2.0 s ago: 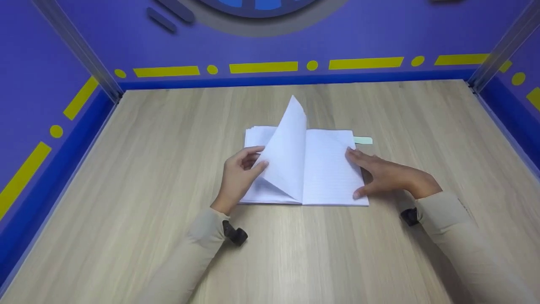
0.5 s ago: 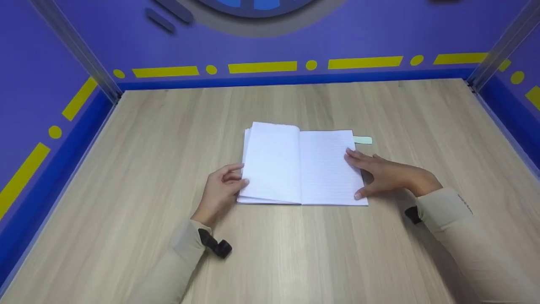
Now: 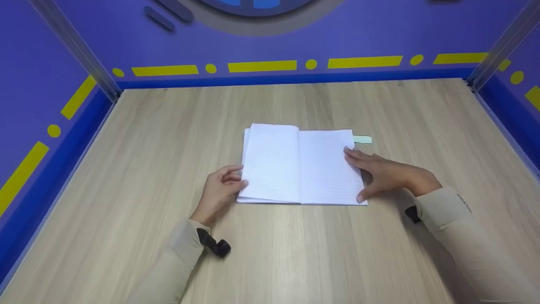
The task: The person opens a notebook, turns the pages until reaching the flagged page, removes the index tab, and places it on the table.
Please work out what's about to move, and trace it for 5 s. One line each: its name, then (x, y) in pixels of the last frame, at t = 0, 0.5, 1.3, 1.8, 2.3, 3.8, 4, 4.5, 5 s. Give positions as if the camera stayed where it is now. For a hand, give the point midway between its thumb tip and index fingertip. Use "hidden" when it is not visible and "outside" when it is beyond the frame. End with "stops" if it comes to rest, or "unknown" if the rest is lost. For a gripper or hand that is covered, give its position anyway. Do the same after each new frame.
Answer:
left hand: (247, 179) (248, 179) (248, 180) (249, 177) (261, 174) (348, 195) (349, 197) (349, 198) (345, 191)

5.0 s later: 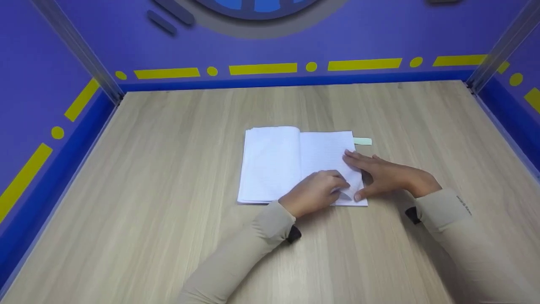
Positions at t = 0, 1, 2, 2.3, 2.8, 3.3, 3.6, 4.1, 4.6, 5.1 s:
left hand: (345, 192) (334, 174) (294, 152) (281, 152) (265, 160) (255, 167) (251, 171) (248, 175) stops
right hand: (352, 180) (358, 166) (354, 171) (353, 171) (350, 173) (350, 178) stops

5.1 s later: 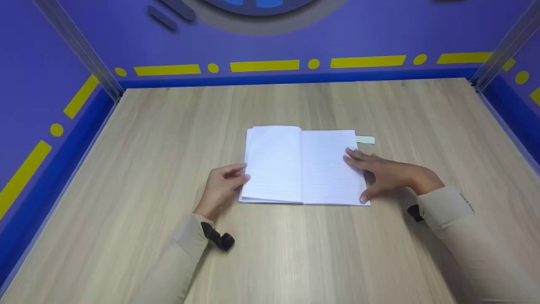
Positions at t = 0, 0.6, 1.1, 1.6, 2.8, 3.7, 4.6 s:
left hand: (251, 175) (251, 175) (252, 176) (254, 172) (331, 187) (347, 193) (342, 187)

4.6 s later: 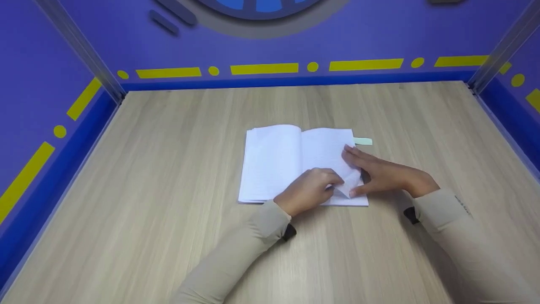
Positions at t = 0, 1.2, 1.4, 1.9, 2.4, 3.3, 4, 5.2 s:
left hand: (340, 188) (313, 154) (306, 151) (291, 147) (274, 150) (254, 162) (250, 171) (270, 187)
right hand: (350, 175) (356, 166) (355, 167) (354, 169) (353, 171) unknown

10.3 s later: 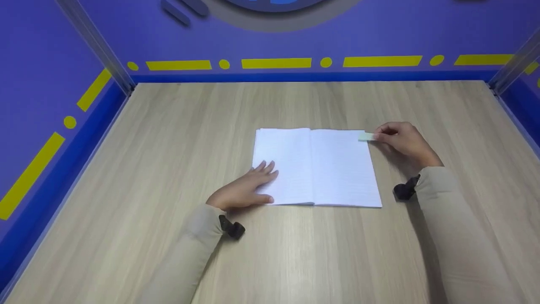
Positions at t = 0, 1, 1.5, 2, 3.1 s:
pale green index tab: (370, 137) (382, 140) (388, 141) (389, 143) hidden
right hand: (376, 139) (387, 140) (391, 142) (395, 144) (385, 142)

